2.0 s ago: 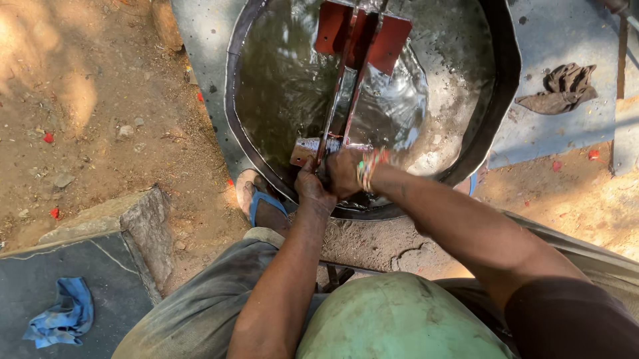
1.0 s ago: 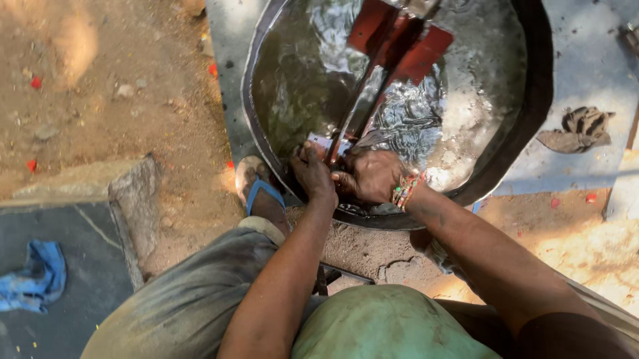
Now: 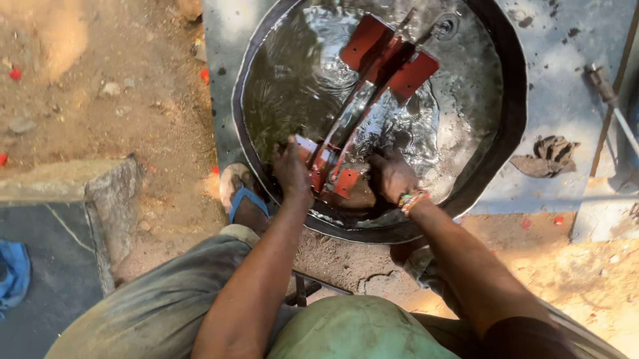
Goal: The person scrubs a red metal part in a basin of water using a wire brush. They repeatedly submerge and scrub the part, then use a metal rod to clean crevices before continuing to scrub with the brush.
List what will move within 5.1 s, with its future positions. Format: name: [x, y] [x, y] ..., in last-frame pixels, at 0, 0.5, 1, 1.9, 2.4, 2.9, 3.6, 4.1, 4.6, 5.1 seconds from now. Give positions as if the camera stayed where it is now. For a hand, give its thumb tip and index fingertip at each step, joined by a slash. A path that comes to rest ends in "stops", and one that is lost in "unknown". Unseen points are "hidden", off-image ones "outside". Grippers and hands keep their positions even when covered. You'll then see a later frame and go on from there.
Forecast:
red metal brake shoe: [357, 112] [368, 104] [359, 98] [368, 93] [367, 96] [372, 92] [369, 93] [365, 93] [369, 91] [376, 92]
dark wet scrubbing rag: [379, 165] [444, 117] [429, 119] [348, 141] [398, 135] [364, 97] [383, 89] [421, 61] [350, 120] [355, 114]
left hand: [290, 137]/[280, 139] [270, 105]/[281, 112] [295, 153]/[285, 148] [321, 109]/[324, 102] [316, 117]/[317, 112] [335, 117]/[322, 118] [329, 122]/[330, 119] [336, 121]/[328, 119] [329, 119]/[330, 113] [327, 108]/[324, 112]
right hand: [377, 167]/[386, 145] [461, 121]/[464, 105] [421, 152]/[422, 123] [343, 136]/[337, 143] [384, 153]/[389, 130] [374, 112]/[358, 100] [374, 117]/[365, 99] [394, 98]/[400, 75] [361, 141]/[349, 124] [355, 128]/[352, 109]

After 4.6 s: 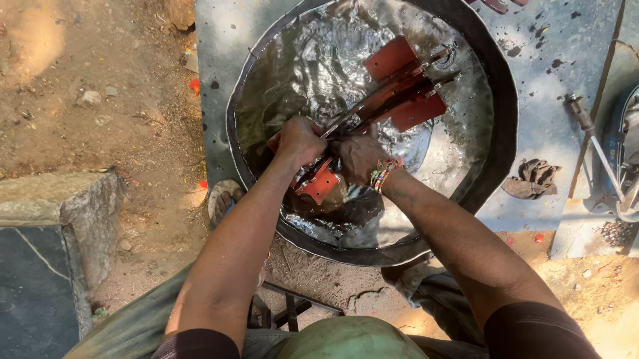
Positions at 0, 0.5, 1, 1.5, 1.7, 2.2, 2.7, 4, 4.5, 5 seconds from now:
red metal brake shoe: [361, 118] [368, 118] [367, 117] [365, 117] [365, 116] [362, 114] [356, 116] [343, 145] [355, 183] [355, 183]
dark wet scrubbing rag: [341, 146] [347, 141] [348, 133] [342, 137] [348, 132] [330, 144] [357, 121] [486, 328] outside [423, 295]
left hand: [320, 146]/[321, 139] [318, 134]/[315, 137] [321, 135]/[314, 142] [322, 132]/[315, 139] [323, 131]/[315, 143] [317, 133]/[313, 139] [309, 137]/[314, 137] [312, 189]/[311, 184] [391, 247]/[377, 216] [391, 266]/[388, 259]
right hand: [353, 168]/[340, 150] [347, 155]/[344, 135] [346, 155]/[338, 127] [336, 167]/[331, 141] [345, 153]/[343, 127] [332, 162]/[323, 150] [353, 127]/[349, 119] [591, 344]/[610, 335] outside [467, 323]/[479, 330]

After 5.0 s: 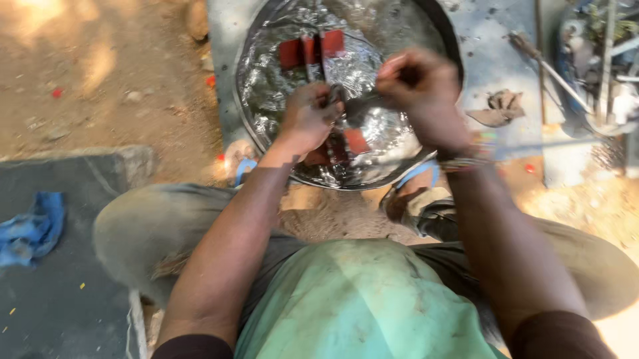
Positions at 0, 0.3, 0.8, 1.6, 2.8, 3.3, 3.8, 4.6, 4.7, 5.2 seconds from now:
red metal brake shoe: [324, 100] [324, 100] [324, 100] [324, 100] [324, 100] [324, 100] [324, 100] [311, 84] [313, 88] [311, 80]
dark wet scrubbing rag: [357, 102] [338, 125] [313, 143] [335, 97] [329, 138] [322, 139] [319, 127] [310, 119] [310, 122] [307, 109]
long screwdriver: [554, 75] [554, 75] [544, 49] [494, 60] [414, 216] [396, 216] [350, 180] [344, 170] [344, 171] [334, 161]
left hand: [339, 108]/[336, 104] [342, 118]/[339, 114] [325, 136]/[312, 138] [359, 82]/[343, 76] [343, 126]/[336, 120] [326, 125]/[319, 116] [326, 129]/[321, 114] [305, 141]/[307, 140] stops
right hand: [377, 83]/[382, 77] [368, 98]/[367, 97] [515, 27]/[528, 29] [503, 108]/[514, 78] [448, 266]/[438, 231] [432, 254]/[412, 231] [359, 202]/[361, 197] [358, 206]/[355, 190] [357, 206]/[358, 196] [339, 207]/[343, 193]

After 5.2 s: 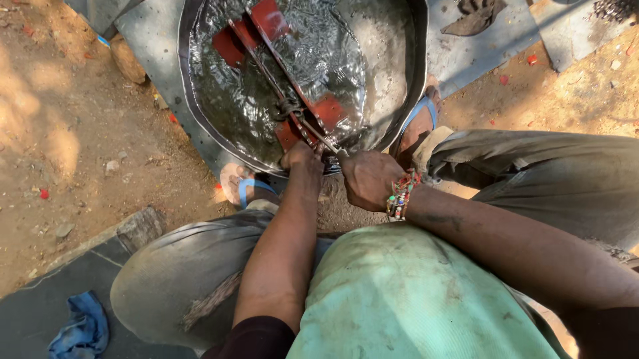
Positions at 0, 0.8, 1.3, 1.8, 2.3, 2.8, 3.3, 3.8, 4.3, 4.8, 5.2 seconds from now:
long screwdriver: [327, 143] [326, 137] [323, 133] [320, 136] [333, 155] [369, 142] [374, 40] [392, 39] [379, 42] [381, 50] [385, 55]
left hand: [297, 138]/[302, 135] [300, 138]/[302, 137] [304, 141]/[303, 142] [306, 143]/[302, 147] [306, 144]/[303, 147] [306, 145]/[308, 147] [295, 121]/[293, 106] [293, 117]/[294, 116] [318, 128]/[311, 106] [311, 128]/[304, 108] [303, 127]/[302, 115]
right hand: [353, 182]/[351, 166] [353, 172]/[355, 163] [346, 163]/[349, 157] [348, 172]/[342, 156] [357, 184]/[349, 161] [395, 155]/[390, 152] [422, 71]/[409, 55] [423, 55]/[419, 47] [412, 57]/[414, 56] [424, 77]/[418, 64] [430, 83]/[411, 62]

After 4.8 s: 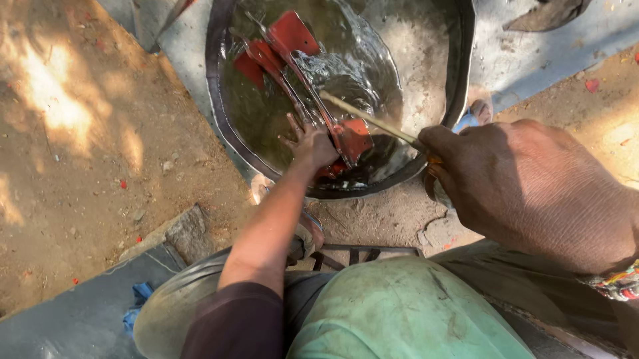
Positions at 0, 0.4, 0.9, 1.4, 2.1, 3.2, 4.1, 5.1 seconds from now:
long screwdriver: [394, 132] [399, 137] [402, 149] [402, 146] [403, 154] [396, 164] stops
left hand: [336, 154]/[332, 128] [330, 149]/[330, 133] [329, 144]/[329, 141] [330, 143]/[327, 143] [330, 147]/[331, 147] [309, 149]/[319, 131] [316, 171]/[324, 153] [329, 166]/[333, 148]
right hand: [443, 177]/[442, 151] [450, 183]/[433, 146] [450, 187]/[434, 155] [438, 188]/[435, 160] [447, 191]/[439, 162] [439, 206]/[424, 152] [450, 208]/[436, 159] [442, 209]/[435, 156]

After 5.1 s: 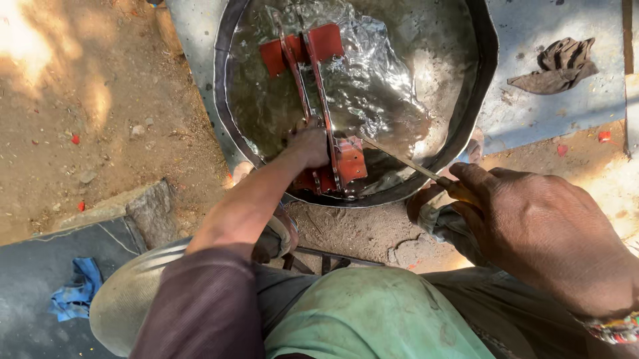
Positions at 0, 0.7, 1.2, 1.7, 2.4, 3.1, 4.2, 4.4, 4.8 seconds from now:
dark wet scrubbing rag: hidden hidden hidden [316, 134] [304, 97] [313, 63] [303, 84] [343, 63] [354, 96]
long screwdriver: [421, 170] [427, 171] [419, 174] [420, 175] [411, 165] [445, 116] outside stops
left hand: [327, 160]/[333, 143] [322, 154]/[323, 144] [316, 152]/[318, 135] [311, 130]/[313, 125] [301, 93]/[311, 84] [323, 64]/[319, 54] [298, 161]/[299, 168] [303, 160]/[304, 160] [296, 154]/[295, 150]
right hand: [459, 216]/[458, 166] [463, 215]/[457, 163] [474, 206]/[475, 176] [462, 200]/[458, 167] [439, 176]/[441, 159] [447, 107]/[452, 103] [317, 83]/[305, 71] [352, 64]/[351, 58] [361, 106]/[353, 84]

